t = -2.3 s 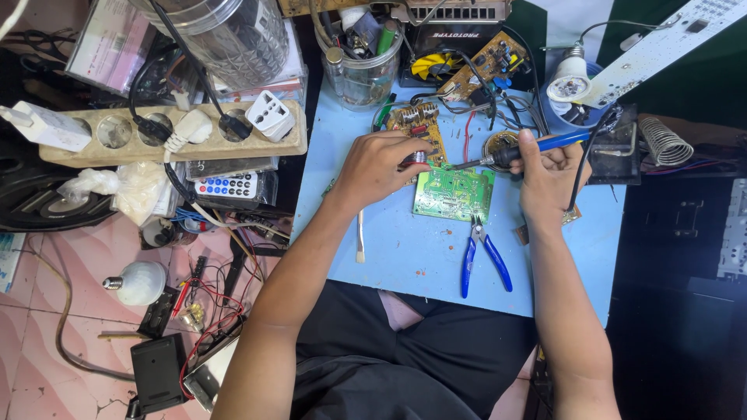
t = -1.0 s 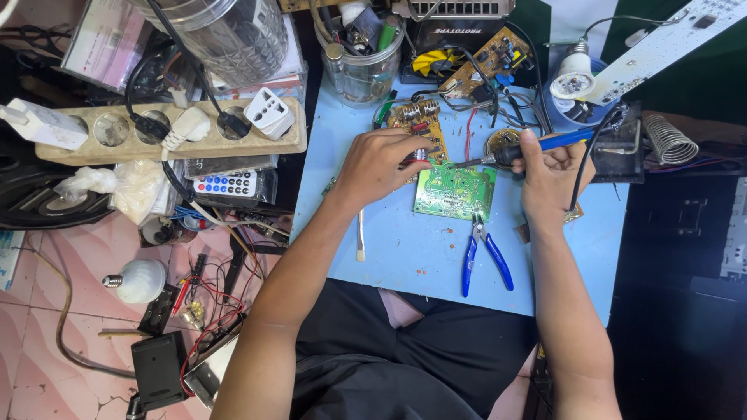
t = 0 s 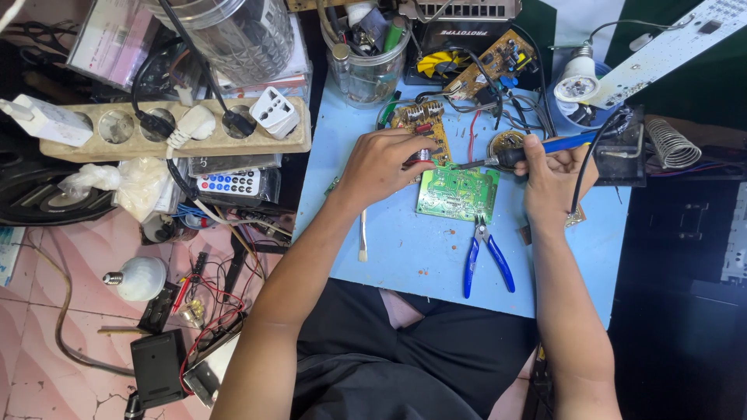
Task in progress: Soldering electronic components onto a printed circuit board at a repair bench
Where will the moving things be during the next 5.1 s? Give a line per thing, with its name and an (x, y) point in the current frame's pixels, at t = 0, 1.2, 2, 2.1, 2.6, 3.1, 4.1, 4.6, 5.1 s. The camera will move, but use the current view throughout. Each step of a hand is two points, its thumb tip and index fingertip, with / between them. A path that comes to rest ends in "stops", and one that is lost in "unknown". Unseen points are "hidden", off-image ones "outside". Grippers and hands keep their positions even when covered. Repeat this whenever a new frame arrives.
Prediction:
blue-handled soldering iron: (525, 152) (534, 147) (533, 149) (541, 147) (528, 147) stops
right hand: (530, 134)/(542, 142) (544, 129)/(549, 137) (544, 131)/(546, 139) (553, 129)/(553, 136) (534, 133)/(540, 137) stops

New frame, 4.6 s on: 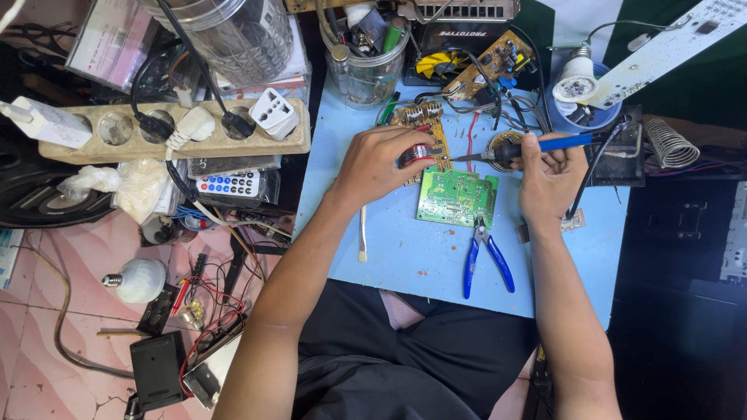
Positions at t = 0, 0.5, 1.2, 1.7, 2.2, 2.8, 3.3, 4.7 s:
right hand: (528, 134)/(535, 139) (528, 134)/(535, 139) (541, 133)/(541, 140) (521, 139)/(525, 145) stops

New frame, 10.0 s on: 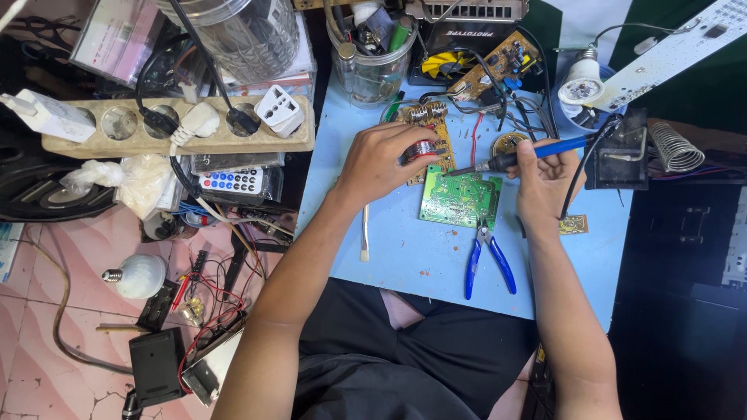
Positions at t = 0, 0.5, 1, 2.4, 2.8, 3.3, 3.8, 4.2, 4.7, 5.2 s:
small spool of solder wire: (419, 148) (420, 148) (419, 149) (419, 149) (419, 150) (411, 159) stops
left hand: (433, 155)/(438, 139) (433, 155)/(438, 139) (433, 155)/(438, 139) (433, 155)/(438, 139) (435, 161)/(438, 143) (430, 173)/(429, 157) (430, 178)/(429, 162) (434, 177)/(433, 161) stops

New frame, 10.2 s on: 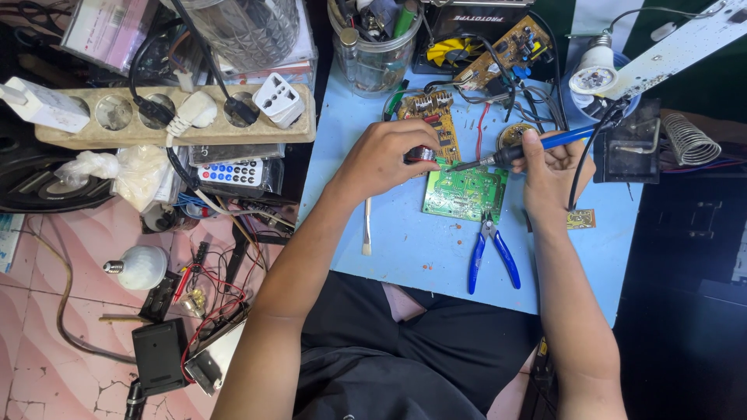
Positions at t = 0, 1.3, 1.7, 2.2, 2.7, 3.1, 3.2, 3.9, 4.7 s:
blue-handled soldering iron: (524, 149) (541, 147) (534, 147) (535, 146) (549, 143) (534, 146) (526, 149) (518, 150) (541, 143)
left hand: (440, 166)/(439, 150) (437, 165)/(437, 150) (436, 163)/(438, 149) (436, 164)/(440, 149) (434, 153)/(435, 139) stops
right hand: (528, 129)/(533, 138) (549, 129)/(551, 135) (542, 129)/(545, 137) (542, 128)/(543, 137) (567, 127)/(552, 140) (543, 129)/(545, 136) (530, 134)/(537, 137) (522, 139)/(531, 139) (550, 128)/(548, 135)

